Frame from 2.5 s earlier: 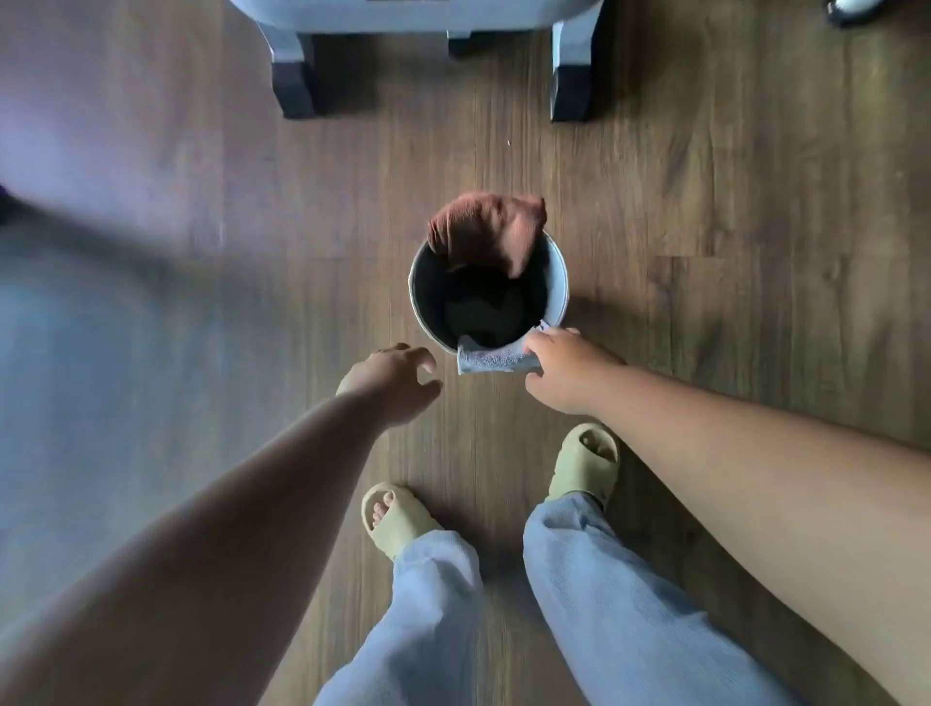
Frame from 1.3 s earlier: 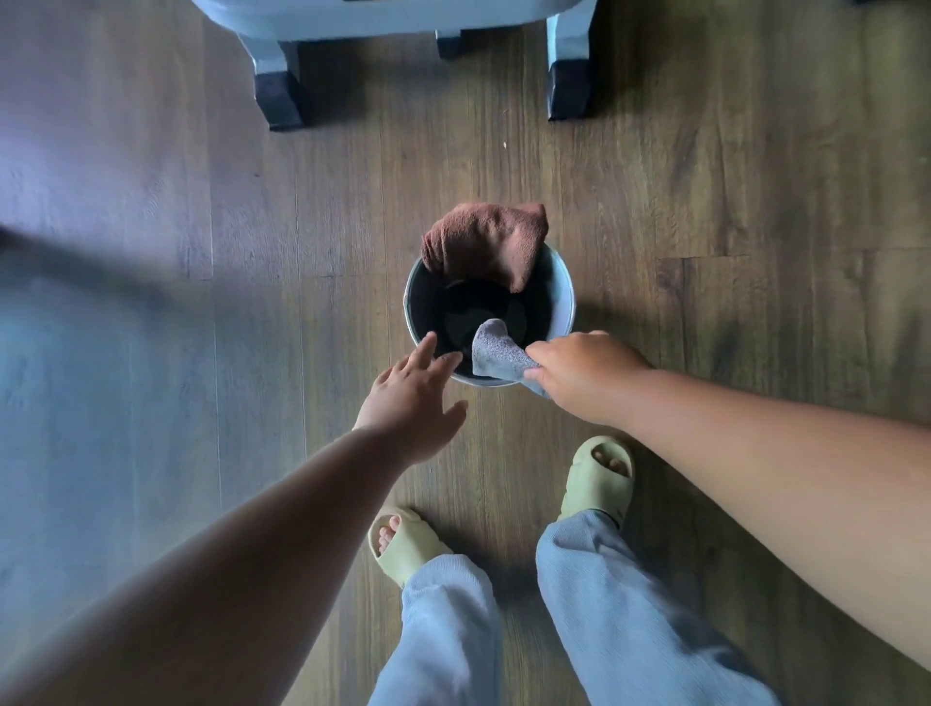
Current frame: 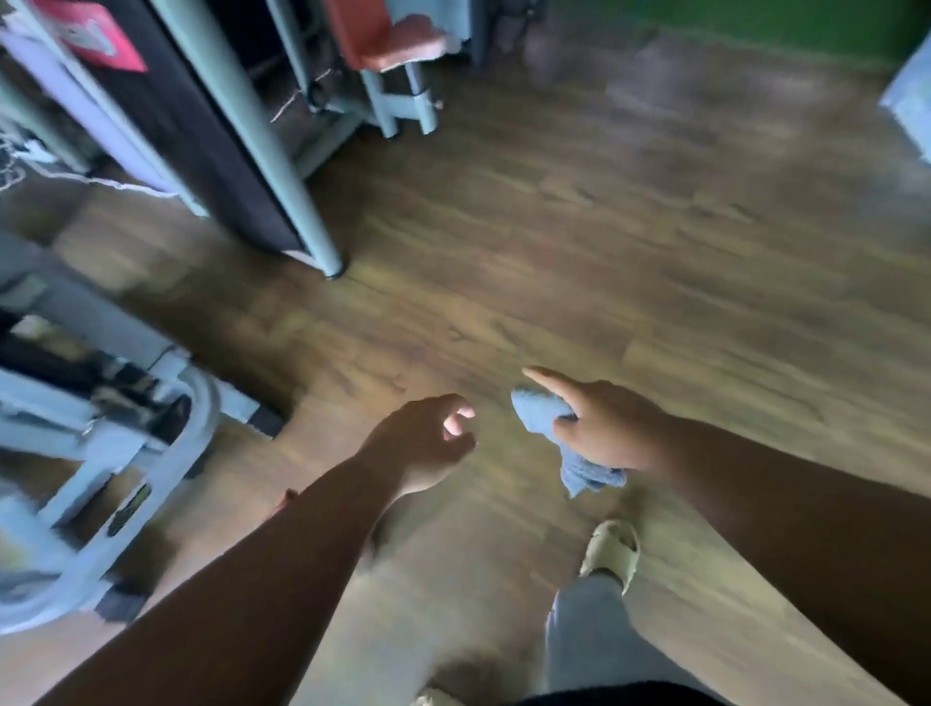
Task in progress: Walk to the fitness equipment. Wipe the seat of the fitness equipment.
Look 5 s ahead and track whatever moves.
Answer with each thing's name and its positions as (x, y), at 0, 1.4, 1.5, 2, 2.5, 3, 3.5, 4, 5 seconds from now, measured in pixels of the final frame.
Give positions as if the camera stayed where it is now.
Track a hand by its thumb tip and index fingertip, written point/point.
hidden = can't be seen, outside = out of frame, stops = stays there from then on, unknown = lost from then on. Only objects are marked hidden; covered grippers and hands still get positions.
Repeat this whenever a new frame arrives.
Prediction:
small gray towel: (570, 443) outside outside outside outside outside outside outside outside
left hand: (488, 419)/(488, 403) outside outside outside outside outside outside outside outside
right hand: (572, 410)/(531, 370) outside outside outside outside outside outside outside outside

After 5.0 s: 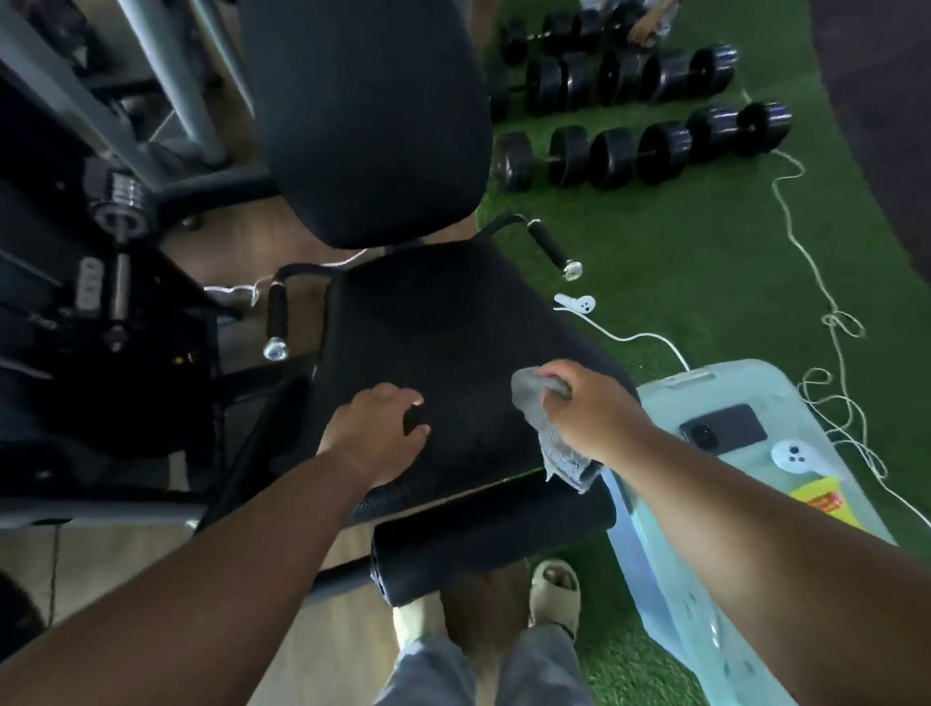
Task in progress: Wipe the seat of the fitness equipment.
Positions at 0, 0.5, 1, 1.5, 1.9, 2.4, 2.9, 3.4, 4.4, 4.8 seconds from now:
small gray towel: (556, 428) (511, 394) (487, 385) (500, 372) (523, 345) (544, 342) (516, 320) (505, 309) (495, 292) (461, 306)
left hand: (426, 420)/(419, 391) (444, 404)/(422, 375) (444, 400)/(420, 371) (442, 402)/(419, 372) (442, 402)/(419, 374) (422, 388)/(402, 356) (395, 339)/(374, 314) stops
right hand: (549, 386)/(534, 367) (517, 424)/(496, 392) (498, 407)/(480, 373) (500, 386)/(489, 351) (507, 350)/(510, 317) (532, 342)/(531, 311) (518, 319)/(508, 293) (502, 306)/(490, 283) (493, 290)/(478, 267) (471, 301)/(449, 280)

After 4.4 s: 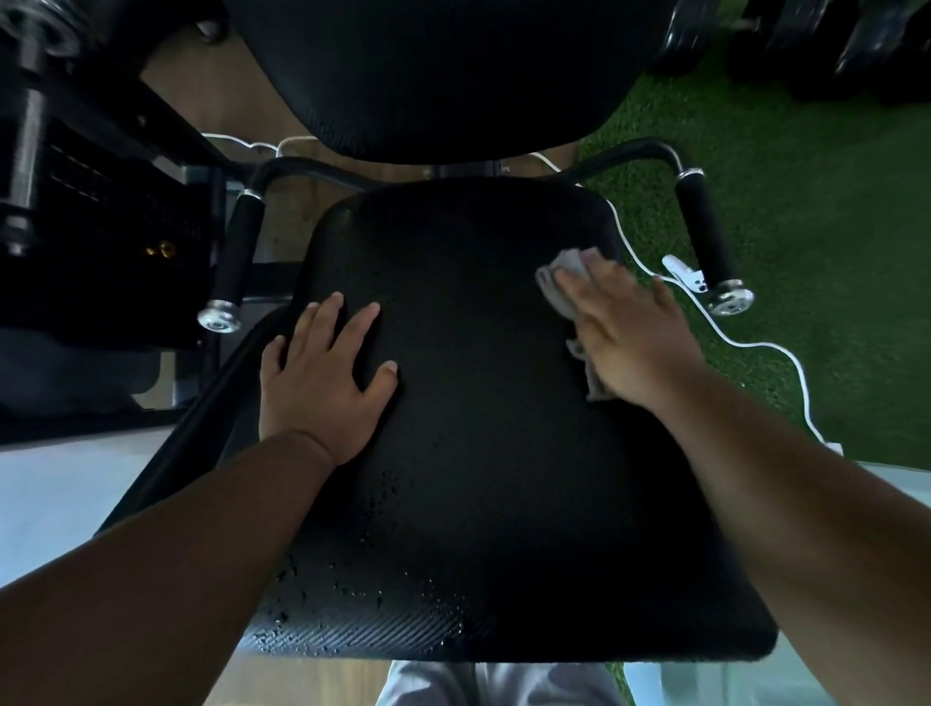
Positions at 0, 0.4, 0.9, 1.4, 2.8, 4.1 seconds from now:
small gray towel: (579, 311) (513, 328) (494, 287) (491, 271) (388, 256) (407, 205)
left hand: (386, 360)/(365, 303) (387, 359)/(366, 301) (386, 358)/(365, 299) (387, 358)/(366, 298) (387, 355)/(365, 296) (462, 212)/(438, 165)
right hand: (578, 309)/(563, 256) (532, 327)/(507, 273) (499, 297)/(478, 242) (510, 279)/(488, 230) (408, 259)/(379, 220) (518, 249)/(524, 203)

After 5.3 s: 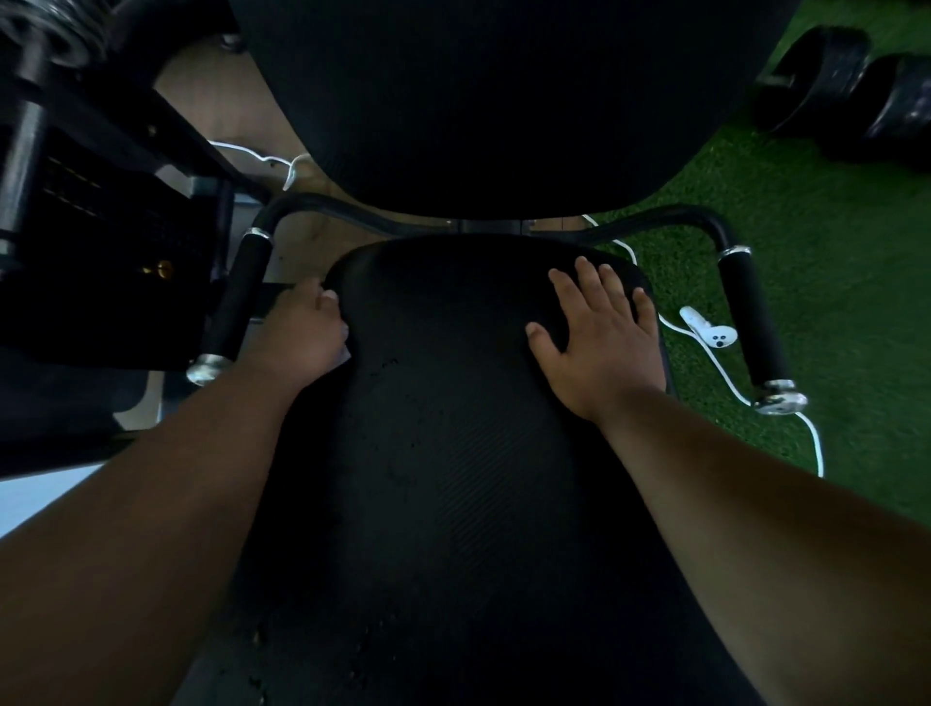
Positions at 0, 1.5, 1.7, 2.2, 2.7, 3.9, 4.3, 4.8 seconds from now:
small gray towel: (329, 344) (344, 304) (350, 335) (351, 339) (491, 365) (225, 501) (463, 458) (284, 434)
left hand: (328, 296)/(320, 304) (396, 320)/(351, 259) (394, 364)/(359, 293) (385, 365)/(370, 303) (513, 425)/(515, 358) (261, 517)/(251, 449) (492, 510)/(486, 436) (332, 463)/(306, 400)
right hand: (538, 321)/(563, 266) (537, 319)/(561, 264) (537, 319)/(561, 265) (536, 322)/(561, 267) (553, 346)/(565, 290) (585, 506)/(598, 421) (589, 492)/(595, 416) (591, 484)/(597, 415)

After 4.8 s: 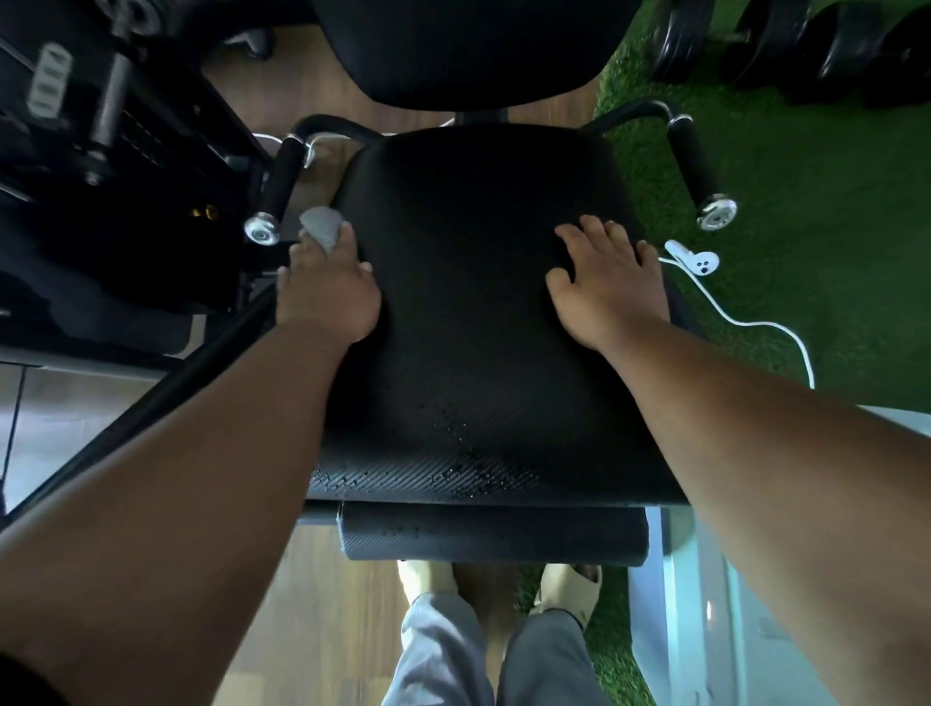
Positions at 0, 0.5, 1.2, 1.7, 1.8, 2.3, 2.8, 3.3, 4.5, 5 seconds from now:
small gray towel: (323, 245) (441, 284) (282, 374) (440, 341) (492, 332) (243, 368) (515, 383) (487, 427) (677, 402) (691, 467)
left hand: (360, 267)/(338, 226) (436, 317)/(439, 261) (308, 410)/(294, 349) (470, 374)/(466, 316) (509, 370)/(511, 310) (266, 397)/(256, 345) (531, 431)/(527, 368) (306, 383)/(301, 342) stops
right hand: (562, 267)/(565, 225) (570, 265)/(564, 227) (549, 278)/(564, 230) (539, 370)/(558, 309) (547, 371)/(560, 310) (556, 369)/(559, 308) (588, 355)/(565, 303) (464, 410)/(502, 351) (695, 364)/(697, 349) (724, 432)/(739, 424)

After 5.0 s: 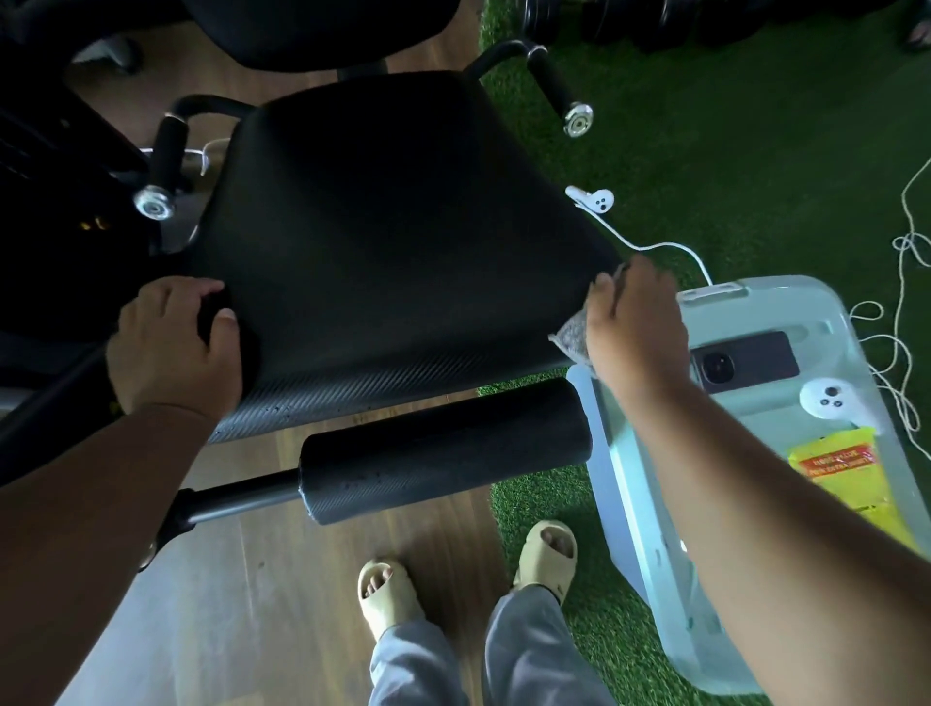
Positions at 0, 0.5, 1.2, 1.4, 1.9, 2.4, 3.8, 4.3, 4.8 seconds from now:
small gray towel: (591, 323) (439, 328) (272, 372) (264, 365) (172, 366) hidden (175, 249) (252, 228) (304, 315)
left hand: (222, 315)/(212, 289) (207, 310)/(214, 290) (290, 397)/(291, 345) (332, 356)/(299, 311) (234, 365)/(198, 329) (188, 317)/(162, 295) (184, 251)/(189, 226) (261, 240)/(254, 205) (333, 335)/(325, 284)
right hand: (606, 280)/(621, 277) (377, 368)/(405, 311) (320, 391)/(295, 289) (364, 289)/(361, 237) (367, 291)/(374, 244) (369, 294)/(378, 248) (371, 297)/(383, 253) (370, 296)/(381, 251) (386, 280)/(375, 250)

